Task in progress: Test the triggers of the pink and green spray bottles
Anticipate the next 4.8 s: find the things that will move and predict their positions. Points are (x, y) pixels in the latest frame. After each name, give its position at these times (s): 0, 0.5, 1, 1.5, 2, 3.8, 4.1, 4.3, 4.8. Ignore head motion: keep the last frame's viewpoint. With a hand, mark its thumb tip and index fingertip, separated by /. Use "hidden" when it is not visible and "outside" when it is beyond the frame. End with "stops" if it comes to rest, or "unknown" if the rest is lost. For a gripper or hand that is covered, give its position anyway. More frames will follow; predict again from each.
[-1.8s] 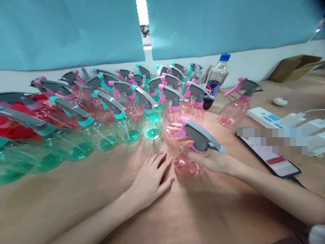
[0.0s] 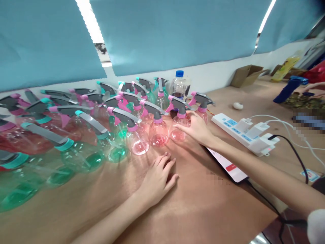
pink spray bottle with grey trigger head: (201, 112) (201, 112) (199, 118) (216, 123) (154, 181) hidden hidden (105, 211) (105, 212)
left hand: (177, 175)/(176, 162) (178, 172)/(178, 160) (184, 168)/(184, 158) (181, 169)/(181, 156) (163, 199)/(147, 164) (124, 218)/(122, 194) (124, 217)/(122, 194) stops
right hand: (175, 125)/(181, 113) (201, 120)/(202, 117) (194, 123)/(197, 112) (208, 130)/(215, 116) (153, 195)/(158, 167) unknown

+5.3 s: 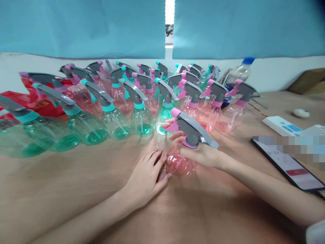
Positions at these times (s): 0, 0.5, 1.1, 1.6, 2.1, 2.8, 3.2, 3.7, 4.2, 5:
pink spray bottle with grey trigger head: (183, 154) (183, 155) (185, 155) (185, 154) (185, 153) (185, 152) (185, 153) (194, 158) (203, 162) (202, 162)
right hand: (179, 147)/(163, 135) (178, 150)/(168, 145) (183, 146)/(181, 148) (184, 147)/(182, 150) (181, 144)/(167, 141) (182, 144)/(164, 126) (182, 144)/(169, 136) (192, 149)/(190, 152) (200, 152)/(196, 151) (197, 150)/(179, 128)

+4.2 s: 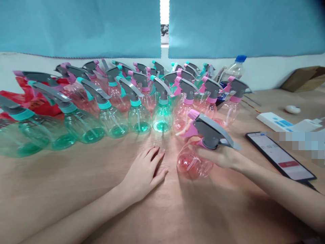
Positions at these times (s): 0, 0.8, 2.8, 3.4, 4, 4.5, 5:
right hand: (194, 145)/(191, 145) (191, 143)/(173, 123) unknown

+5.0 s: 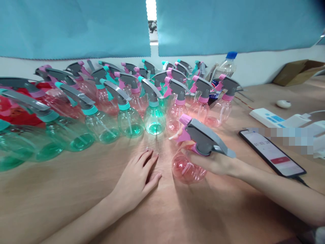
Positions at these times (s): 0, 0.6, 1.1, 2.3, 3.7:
pink spray bottle with grey trigger head: (192, 160) (191, 160) (191, 160) (230, 149) (258, 101)
left hand: (159, 173)/(158, 156) (159, 172)/(159, 156) (159, 173)/(159, 156) (189, 165)/(187, 150) (212, 154)/(215, 145)

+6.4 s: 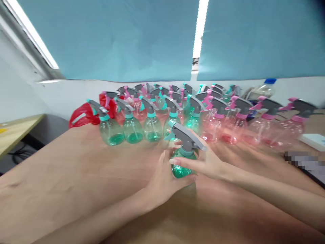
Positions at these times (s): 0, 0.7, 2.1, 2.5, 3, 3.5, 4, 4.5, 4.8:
green spray bottle with grey trigger head: (184, 159) (229, 156) (234, 149) (233, 149) (232, 150) (233, 149) (232, 150) (235, 149) (235, 150)
left hand: (194, 175)/(182, 146) (228, 178)/(218, 144) unknown
right hand: (172, 162)/(173, 134) (222, 143)/(214, 133) (231, 141)/(223, 135) (225, 143)/(213, 124) (223, 143)/(215, 120) (224, 141)/(215, 122) (224, 143)/(216, 126) (229, 142)/(224, 135) (231, 142)/(227, 138)

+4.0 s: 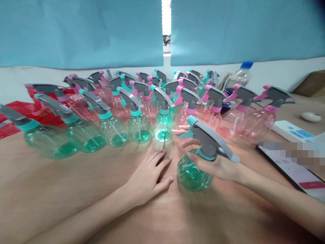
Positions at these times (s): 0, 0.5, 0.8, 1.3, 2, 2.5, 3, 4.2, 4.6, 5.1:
green spray bottle with grey trigger head: (197, 165) (198, 166) (199, 166) (199, 166) (198, 166) (198, 166) (202, 165) (205, 164) stops
right hand: (189, 153)/(179, 133) (194, 154)/(187, 146) (197, 154)/(190, 150) (190, 155)/(176, 133) (187, 159)/(177, 130) (186, 159)/(180, 133) (195, 156)/(176, 136) (197, 155)/(185, 147) (198, 157)/(180, 140) (196, 155)/(177, 135)

